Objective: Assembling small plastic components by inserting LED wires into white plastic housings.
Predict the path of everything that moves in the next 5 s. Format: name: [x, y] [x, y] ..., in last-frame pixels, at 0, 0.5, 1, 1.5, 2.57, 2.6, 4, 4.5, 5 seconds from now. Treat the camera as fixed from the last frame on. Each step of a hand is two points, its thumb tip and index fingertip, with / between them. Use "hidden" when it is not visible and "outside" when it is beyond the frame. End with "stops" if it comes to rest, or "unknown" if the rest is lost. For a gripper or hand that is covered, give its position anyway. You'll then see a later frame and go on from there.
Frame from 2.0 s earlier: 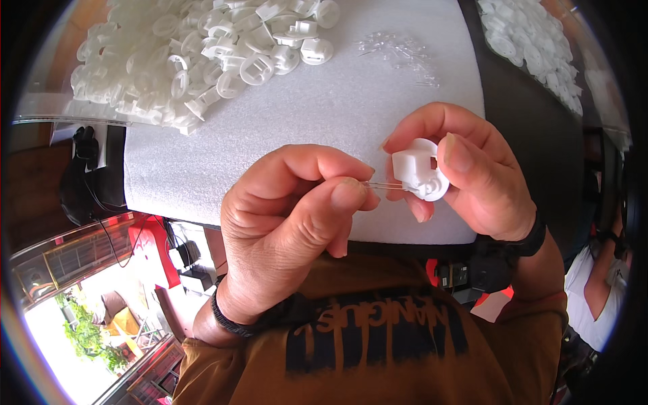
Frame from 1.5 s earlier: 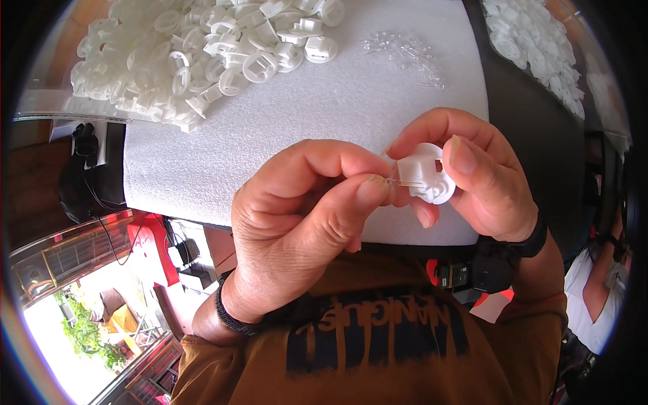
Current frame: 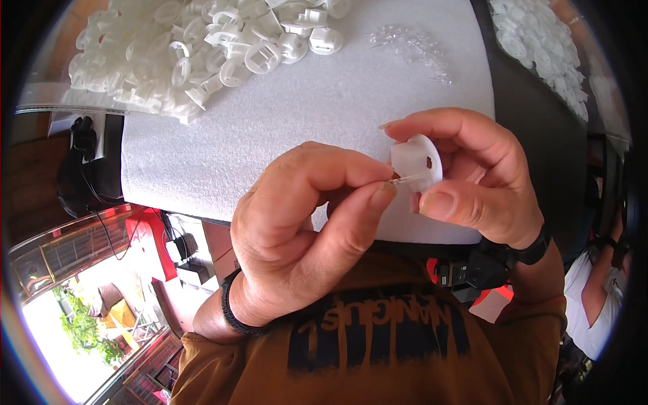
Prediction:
white plastic housing: [417, 163] [426, 153] [428, 148] [419, 164] [395, 177] [394, 180] hidden hidden hidden
white plastic housing: [326, 40] [326, 40] [326, 40] [326, 40] [326, 40] [326, 40] [326, 40] [326, 40] [353, 14]
left hand: [376, 190]/[367, 169] [373, 185]/[362, 166] [371, 188]/[364, 169] [382, 192]/[378, 173] [362, 195]/[369, 182] [361, 195]/[366, 183] [279, 218]/[277, 198] [282, 210]/[286, 191] [288, 249]/[299, 218]
right hand: [442, 202]/[392, 126] [452, 189]/[396, 114] [433, 202]/[410, 102] [424, 219]/[403, 124] [394, 236]/[388, 141] [393, 238]/[387, 143] unknown

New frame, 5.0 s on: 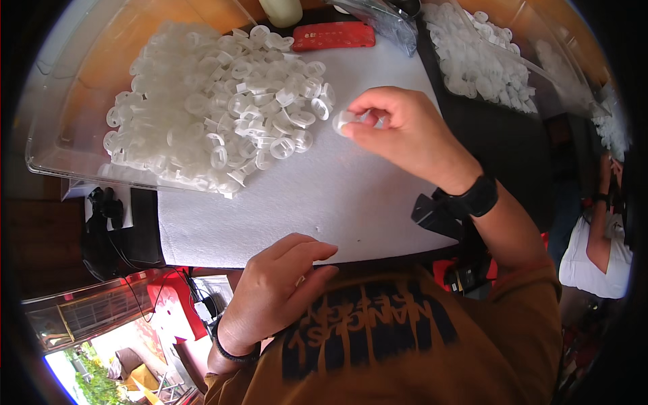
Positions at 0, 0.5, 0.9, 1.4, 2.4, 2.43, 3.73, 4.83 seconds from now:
white plastic housing: [345, 123] [425, 87] [424, 88] [421, 90] [415, 101] [413, 102] [403, 123] [394, 134]
pile of clear LEDs: [381, 118] [381, 118] [377, 120] [376, 120] [364, 121] stops
left hand: [327, 274]/[332, 252] [404, 181]/[406, 136] [384, 180]/[386, 137] [389, 182]/[385, 140] [310, 196]/[312, 174] [306, 195]/[308, 173] [320, 193]/[326, 185] [318, 224]/[328, 205]
right hand: [353, 130]/[355, 118] [437, 86]/[418, 78] [434, 87]/[414, 78] [431, 86]/[417, 81] [418, 101]/[412, 88] [417, 104]/[410, 90] [409, 128]/[382, 109] [407, 138]/[369, 119]

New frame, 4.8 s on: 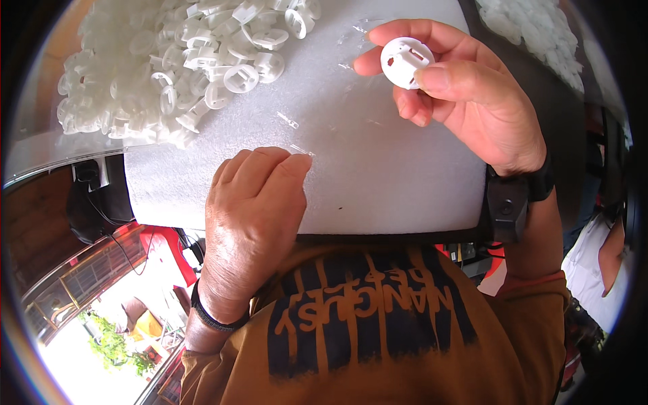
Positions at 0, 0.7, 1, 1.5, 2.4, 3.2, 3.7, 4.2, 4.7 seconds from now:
white plastic housing: [407, 63] [407, 70] [406, 79] [413, 134] [412, 129] [408, 139] [390, 134] [386, 134] [383, 132]
clear LED with wire leads: [302, 151] [318, 153] [329, 154] [356, 157] [357, 159] [365, 159] [346, 157] [351, 146] [360, 144]
left hand: [290, 181]/[302, 158] [298, 182]/[312, 157] [294, 181]/[306, 153] [319, 164]/[318, 131] [323, 177]/[325, 143] [333, 172]/[334, 150] [312, 172]/[320, 146] [319, 159]/[321, 133] [325, 162]/[325, 137]
right hand: [428, 72]/[369, 37] [428, 79]/[369, 44] [426, 87]/[366, 52] [439, 159]/[368, 90] [461, 106]/[358, 98] [452, 110]/[360, 109] [443, 116]/[381, 82] [435, 151]/[370, 85] [430, 175]/[388, 91]

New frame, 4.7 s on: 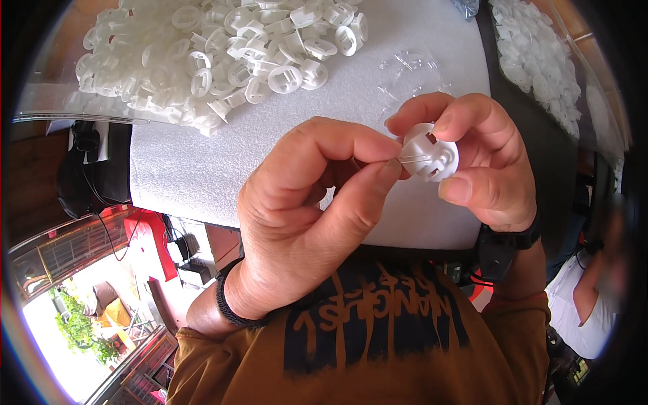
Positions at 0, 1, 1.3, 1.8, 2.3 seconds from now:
clear LED with wire leads: [412, 159] [404, 168] stops
left hand: [378, 169]/[383, 148] [371, 182]/[378, 165] [369, 185]/[378, 165] [364, 180]/[376, 163] [366, 187]/[375, 167]
right hand: [458, 192]/[439, 121] [451, 193]/[439, 142] [451, 191]/[437, 139] [444, 179]/[427, 158] [446, 180]/[427, 155]

